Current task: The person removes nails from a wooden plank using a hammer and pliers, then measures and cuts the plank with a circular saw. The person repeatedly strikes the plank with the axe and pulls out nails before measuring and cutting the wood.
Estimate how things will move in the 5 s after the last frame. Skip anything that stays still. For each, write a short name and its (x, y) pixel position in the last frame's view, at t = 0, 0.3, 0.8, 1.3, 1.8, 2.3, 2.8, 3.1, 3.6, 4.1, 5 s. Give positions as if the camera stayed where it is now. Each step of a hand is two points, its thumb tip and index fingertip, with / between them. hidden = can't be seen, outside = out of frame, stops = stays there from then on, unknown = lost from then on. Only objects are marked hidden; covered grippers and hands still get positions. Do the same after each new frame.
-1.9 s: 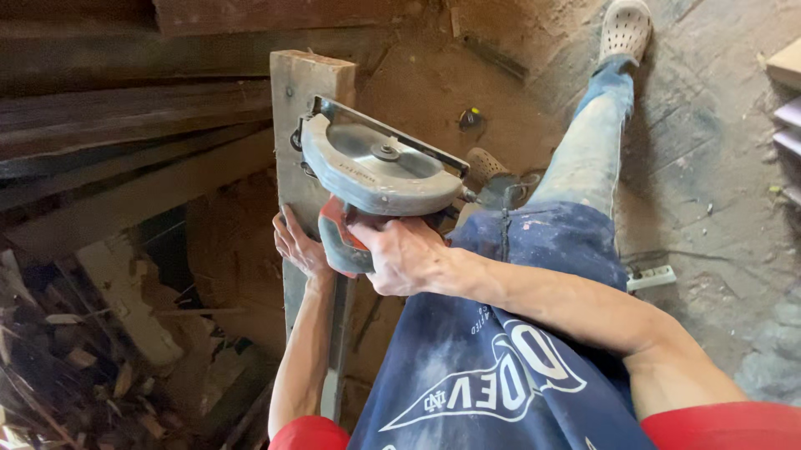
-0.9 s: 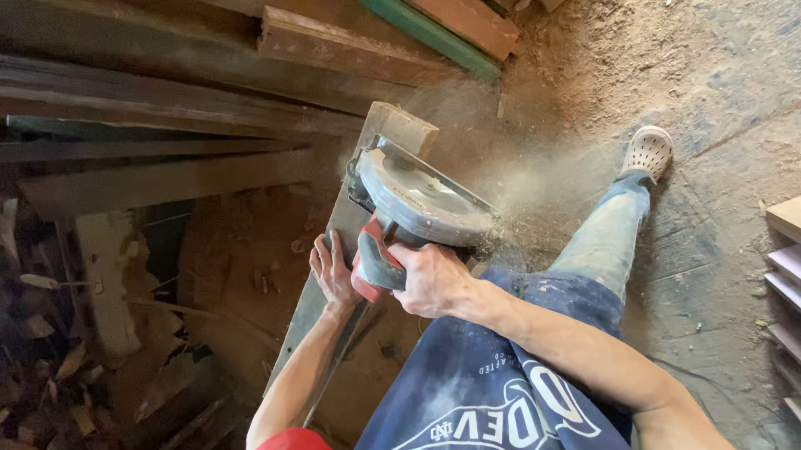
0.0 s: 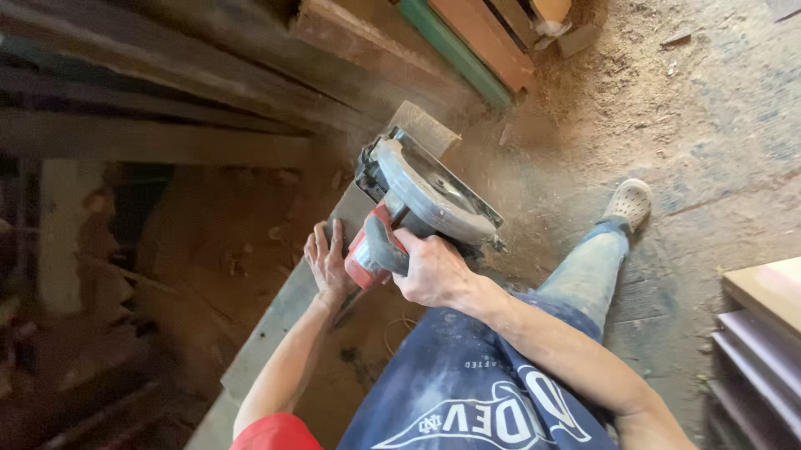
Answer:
red and gray circular saw: (417, 206) (400, 241) (368, 223) (336, 179) (321, 159) (330, 140) (346, 118) (358, 80) outside outside outside
left hand: (362, 251)/(336, 219) (367, 253)/(334, 214) (362, 246)/(332, 210) (363, 248)/(332, 205) (369, 244)/(336, 202) (362, 235)/(338, 202) (367, 232)/(349, 196) (378, 211)/(354, 179) (426, 142)/(395, 108) (485, 96)/(471, 73) (607, 49)/(594, 52)
right hand: (394, 269)/(392, 244) (414, 290)/(410, 263) (390, 273)/(391, 254) (367, 243)/(370, 224) (359, 228)/(365, 210) (349, 207)/(352, 183) (348, 180)/(346, 150) (356, 140)/(351, 115) (415, 44)/(404, 11) outside (603, 51)/(601, 48)

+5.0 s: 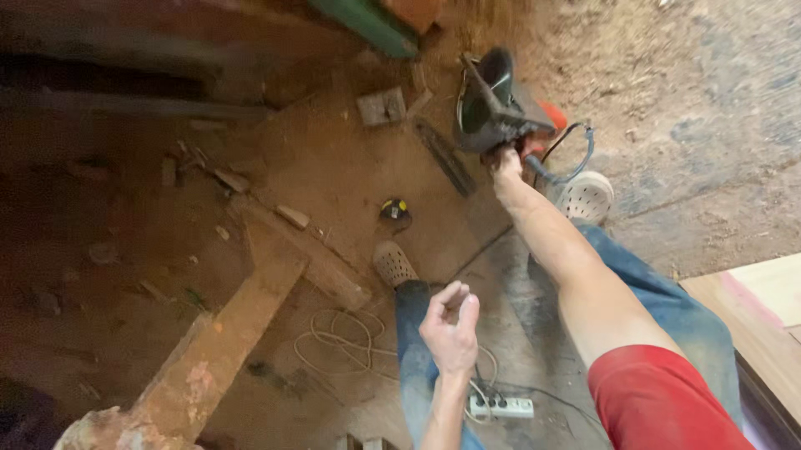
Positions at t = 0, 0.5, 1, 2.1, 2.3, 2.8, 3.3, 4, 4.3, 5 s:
red and gray circular saw: (503, 110) (545, 105) (545, 105) hidden hidden hidden hidden hidden hidden hidden
small wooden block with a bent nail: (380, 108) (380, 108) (380, 108) (451, 442) outside outside outside outside outside hidden
left hand: (471, 300)/(460, 286) (476, 259)/(476, 249) (471, 242)/(466, 233) (335, 386)/(331, 387) (281, 430)/(278, 424) outside outside/(25, 425) outside outside outside
right hand: (495, 167)/(494, 158) (478, 216)/(484, 215) (449, 126)/(446, 98) (508, 373)/(517, 344) outside outside outside outside outside outside

